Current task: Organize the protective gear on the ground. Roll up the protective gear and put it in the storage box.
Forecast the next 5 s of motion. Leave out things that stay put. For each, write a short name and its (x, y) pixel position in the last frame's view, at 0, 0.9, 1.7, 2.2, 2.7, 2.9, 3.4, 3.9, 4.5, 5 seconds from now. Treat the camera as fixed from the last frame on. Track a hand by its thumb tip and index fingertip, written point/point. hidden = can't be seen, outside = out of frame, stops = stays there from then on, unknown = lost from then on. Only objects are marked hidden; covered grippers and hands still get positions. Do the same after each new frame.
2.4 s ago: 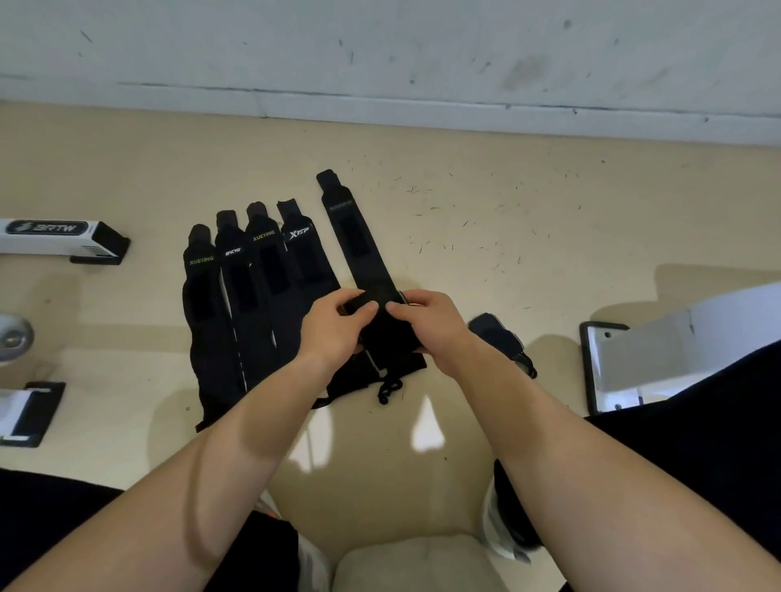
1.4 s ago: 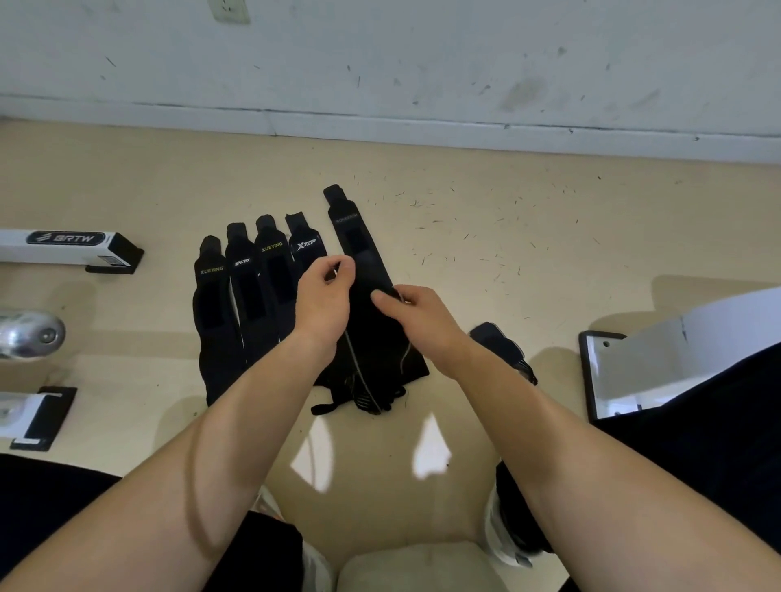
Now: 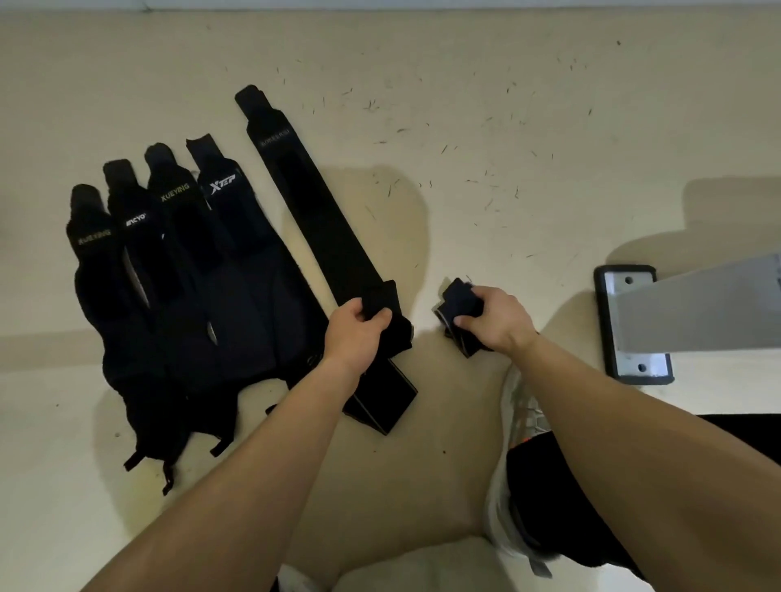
black wrist wrap with grey trim: (386, 348) (132, 175) (210, 235) (211, 224) (225, 287) (294, 296) (322, 296) (229, 191) (131, 247) (39, 206)
black wrist wrap with grey trim: (461, 315) hidden hidden hidden (68, 381) (249, 341) (307, 323) hidden hidden hidden
left hand: (386, 308)/(386, 308) outside outside/(154, 30) (127, 56)/(153, 29) outside (159, 128)/(144, 101) (163, 159)/(120, 176) (88, 149)/(165, 192) outside/(71, 110) unknown

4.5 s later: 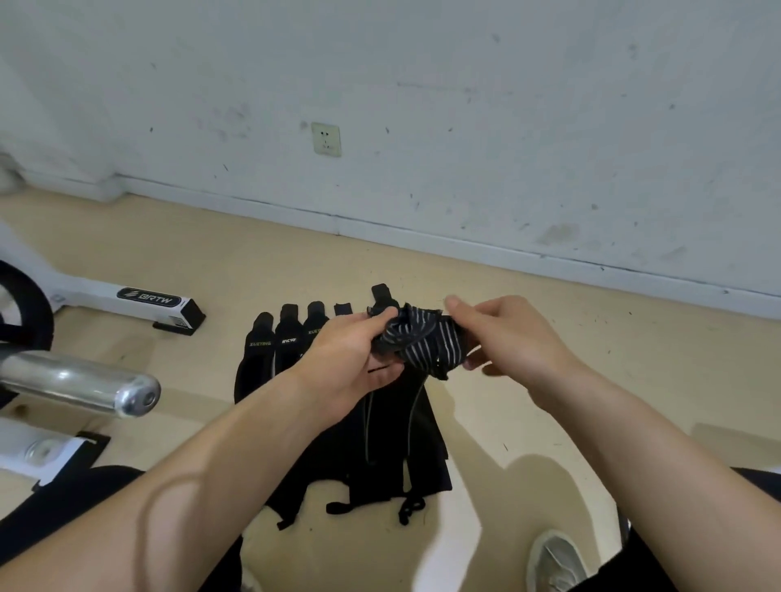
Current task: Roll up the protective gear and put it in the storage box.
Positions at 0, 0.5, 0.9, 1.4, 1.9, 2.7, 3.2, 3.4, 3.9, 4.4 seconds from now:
black wrist wrap with grey trim: (412, 360) (424, 350) (438, 359) (408, 375) (419, 357) (421, 365) (442, 385) (427, 378) (427, 378) (414, 378)
black wrist wrap with grey trim: (419, 356) (430, 347) (443, 357) (413, 373) (423, 355) (425, 364) (445, 385) (430, 378) (431, 378) (418, 378)
left hand: (395, 315)/(410, 325) (377, 286)/(393, 330) (403, 304)/(421, 303) (381, 293)/(409, 300) (399, 287)/(429, 302) (413, 290)/(418, 278) (410, 296)/(419, 290) (403, 296)/(410, 288) (410, 304)/(403, 292) (405, 312)/(414, 296)
right hand: (448, 307)/(446, 339) (439, 307)/(424, 297) (452, 279)/(452, 273) (426, 300)/(433, 326) (442, 277)/(461, 316) (427, 292)/(446, 283) (435, 300)/(444, 278) (438, 295)/(444, 284) (433, 302)/(429, 294) (438, 309)/(434, 296)

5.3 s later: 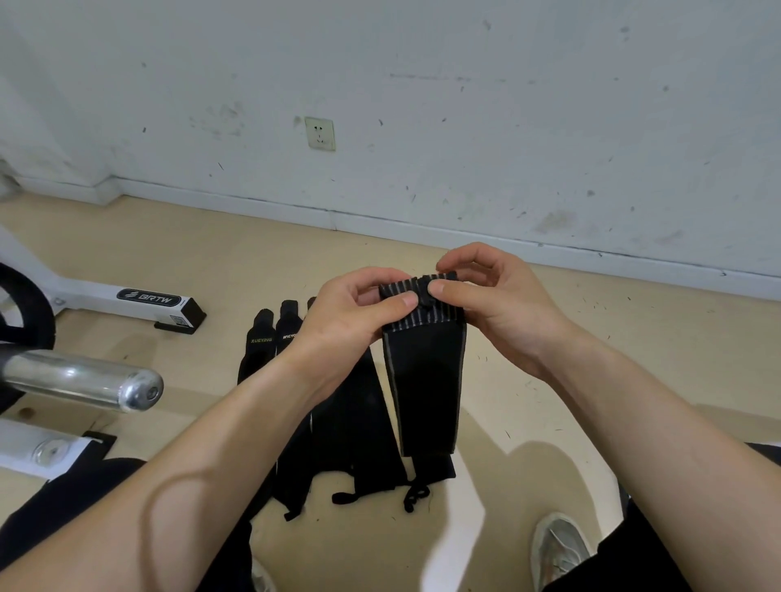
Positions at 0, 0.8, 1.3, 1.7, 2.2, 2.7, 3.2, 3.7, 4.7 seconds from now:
black wrist wrap with grey trim: (423, 360) (419, 363) (399, 359) (430, 354) (402, 353) (424, 357) (414, 349) stops
black wrist wrap with grey trim: (427, 360) (423, 363) (402, 359) (434, 354) (406, 353) (427, 357) (417, 349) stops
left hand: (409, 300)/(412, 284) (414, 282)/(414, 285) (412, 304)/(411, 288) (417, 289)/(415, 281) (411, 296)/(408, 274) (413, 285)/(411, 275) (413, 294)/(406, 273) (410, 283)/(407, 274) (422, 277)/(416, 273)
right hand: (427, 288)/(436, 271) (425, 306)/(428, 298) (421, 281)/(426, 280) (428, 287)/(433, 275) (419, 285)/(424, 273) (426, 297)/(427, 275) (429, 284)/(415, 271) (427, 271)/(424, 258) (427, 278)/(425, 272)

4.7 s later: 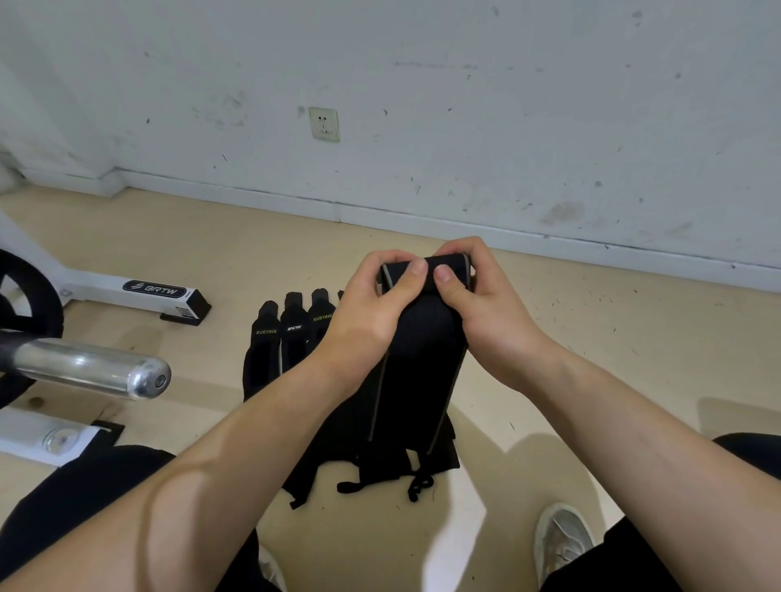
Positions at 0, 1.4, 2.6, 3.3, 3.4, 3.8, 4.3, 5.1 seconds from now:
black wrist wrap with grey trim: (422, 342) (430, 332) (410, 341) (426, 340) (422, 340) (410, 332) (415, 333) (414, 325)
black wrist wrap with grey trim: (426, 342) (434, 332) (414, 341) (430, 340) (426, 340) (414, 332) (419, 333) (418, 325)
left hand: (429, 265)/(423, 261) (422, 268)/(419, 268) (411, 290)/(402, 270) (419, 282)/(411, 284) (416, 285)/(406, 283) (409, 272)/(405, 279) (416, 271)/(416, 287) (409, 276)/(407, 278)
right hand: (434, 266)/(432, 260) (434, 261)/(430, 262) (432, 262)/(424, 288) (430, 264)/(428, 289) (428, 263)/(429, 290) (420, 281)/(419, 274) (425, 278)/(419, 268) (424, 278)/(426, 266)

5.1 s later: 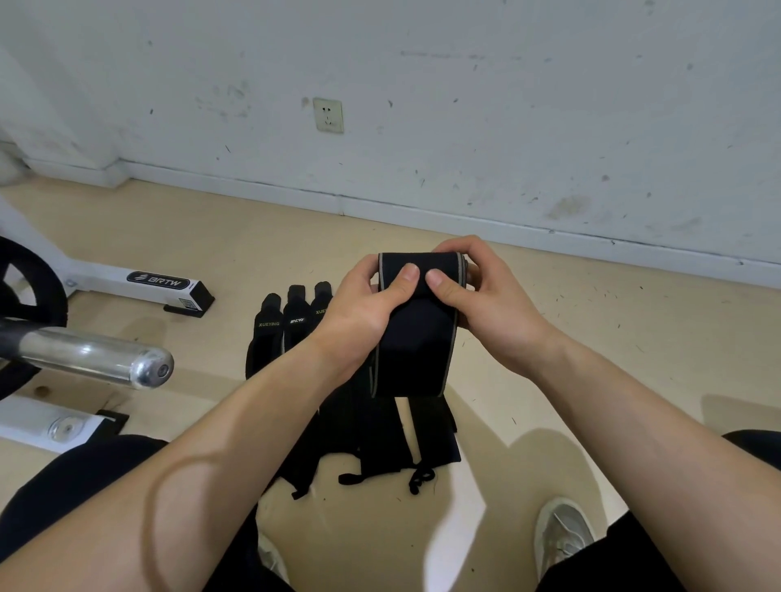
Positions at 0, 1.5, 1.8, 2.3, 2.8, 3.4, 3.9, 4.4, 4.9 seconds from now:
black wrist wrap with grey trim: (417, 317) (422, 325) (416, 329) (422, 323) (420, 321) (375, 285) (361, 285) (404, 287) (432, 321)
black wrist wrap with grey trim: (421, 317) (425, 325) (420, 329) (425, 323) (423, 321) (379, 285) (366, 285) (408, 286) (436, 321)
left hand: (413, 267)/(410, 270) (409, 300)/(424, 301) (410, 267)/(426, 302) (415, 291)/(412, 281) (416, 278)/(409, 283) (347, 249)/(339, 254) (324, 236)/(311, 241) (388, 260)/(373, 249) (434, 294)/(421, 272)
right hand: (427, 270)/(430, 257) (432, 275)/(435, 264) (421, 293)/(422, 275) (428, 279)/(429, 265) (420, 290)/(426, 259) (399, 302)/(411, 299) (403, 338)/(427, 346) (420, 278)/(425, 259) (440, 258)/(433, 272)

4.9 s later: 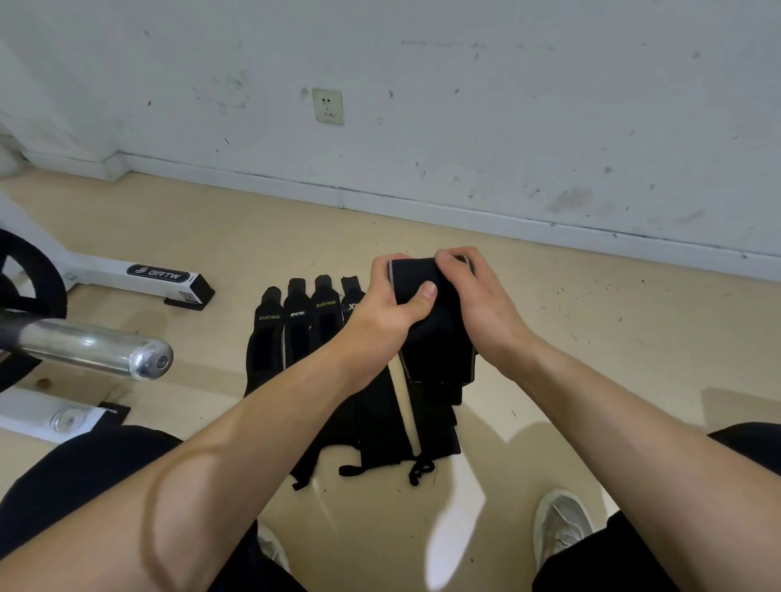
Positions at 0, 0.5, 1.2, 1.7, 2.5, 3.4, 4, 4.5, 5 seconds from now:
black wrist wrap with grey trim: (432, 312) (425, 314) (421, 317) (425, 322) (420, 311) (413, 315) (382, 294) (408, 307) (424, 295)
black wrist wrap with grey trim: (436, 312) (429, 314) (425, 317) (429, 322) (424, 311) (417, 315) (386, 294) (412, 307) (428, 292)
left hand: (434, 285)/(421, 263) (422, 256)/(425, 274) (416, 266)/(435, 284) (425, 272)/(417, 279) (426, 272)/(416, 274) (419, 270)/(432, 294) (369, 252)/(392, 273) (408, 296)/(411, 286) (406, 262)/(424, 275)
right hand: (440, 249)/(433, 262) (435, 257)/(429, 278) (429, 266)/(426, 270) (426, 258)/(420, 277) (428, 269)/(426, 269) (420, 278)/(420, 278) (404, 360)/(394, 321) (425, 295)/(423, 294) (439, 263)/(443, 266)

